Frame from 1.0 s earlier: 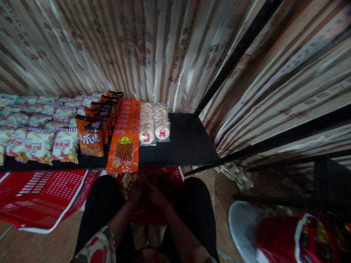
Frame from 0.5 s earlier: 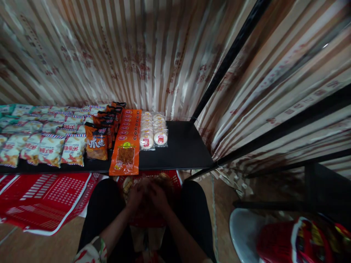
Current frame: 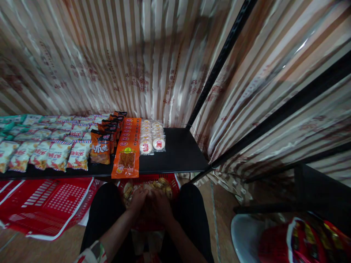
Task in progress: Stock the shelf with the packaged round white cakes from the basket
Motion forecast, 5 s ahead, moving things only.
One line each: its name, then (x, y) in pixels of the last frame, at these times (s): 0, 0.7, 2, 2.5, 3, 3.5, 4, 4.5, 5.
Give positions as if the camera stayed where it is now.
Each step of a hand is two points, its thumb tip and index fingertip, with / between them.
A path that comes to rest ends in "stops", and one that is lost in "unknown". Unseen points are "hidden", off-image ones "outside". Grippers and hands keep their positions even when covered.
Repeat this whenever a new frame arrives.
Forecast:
packaged round white cake: hidden (156, 189) (161, 185) (162, 193) (163, 188) (164, 179) (163, 168) (163, 159) (162, 153)
left hand: (146, 190)/(148, 194) (150, 185)/(150, 194) (156, 188)/(154, 185) (154, 190)/(157, 185) (158, 182)/(157, 180) (159, 176)/(159, 176) (157, 166)/(157, 165) (154, 159)/(156, 156) (154, 155)/(156, 151)
right hand: (152, 199)/(150, 192) (162, 191)/(159, 186) (159, 192)/(157, 192) (164, 188)/(167, 179) (167, 183)/(165, 179) (169, 176)/(165, 175) (169, 168)/(167, 166) (168, 159)/(166, 157) (167, 153)/(166, 152)

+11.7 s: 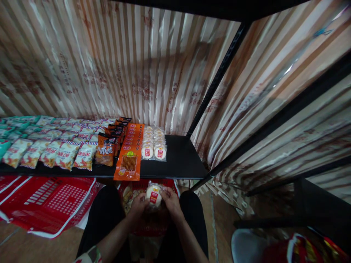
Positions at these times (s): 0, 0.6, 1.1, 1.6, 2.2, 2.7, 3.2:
packaged round white cake: (154, 196) (159, 188) (160, 181) (172, 165) (182, 147) (180, 136) (175, 129)
left hand: (152, 200)/(150, 196) (156, 191)/(154, 189) (153, 187)/(153, 186) (160, 173)/(163, 173) (173, 157)/(174, 155) (177, 147)/(175, 144) (175, 138)/(173, 137)
right hand: (160, 190)/(160, 190) (163, 187)/(160, 185) (164, 181)/(161, 179) (174, 169)/(172, 167) (184, 153)/(182, 153) (181, 143)/(180, 143) (177, 136)/(175, 136)

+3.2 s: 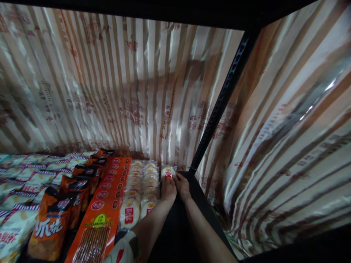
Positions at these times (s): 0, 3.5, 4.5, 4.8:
right hand: (173, 175)/(171, 173) outside (105, 203)/(107, 187) (108, 197)/(111, 182)

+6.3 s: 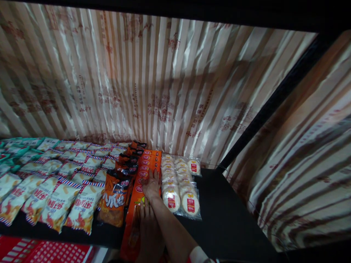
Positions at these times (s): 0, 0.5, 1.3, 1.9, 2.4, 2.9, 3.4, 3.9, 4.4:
left hand: (163, 219)/(163, 202) (163, 215)/(161, 199) (161, 208)/(158, 196) (164, 211)/(161, 200) (164, 214)/(161, 203) (163, 213)/(160, 202) stops
right hand: (144, 179)/(151, 169) (144, 179)/(151, 170) (154, 176)/(153, 166) (146, 170)/(152, 163) stops

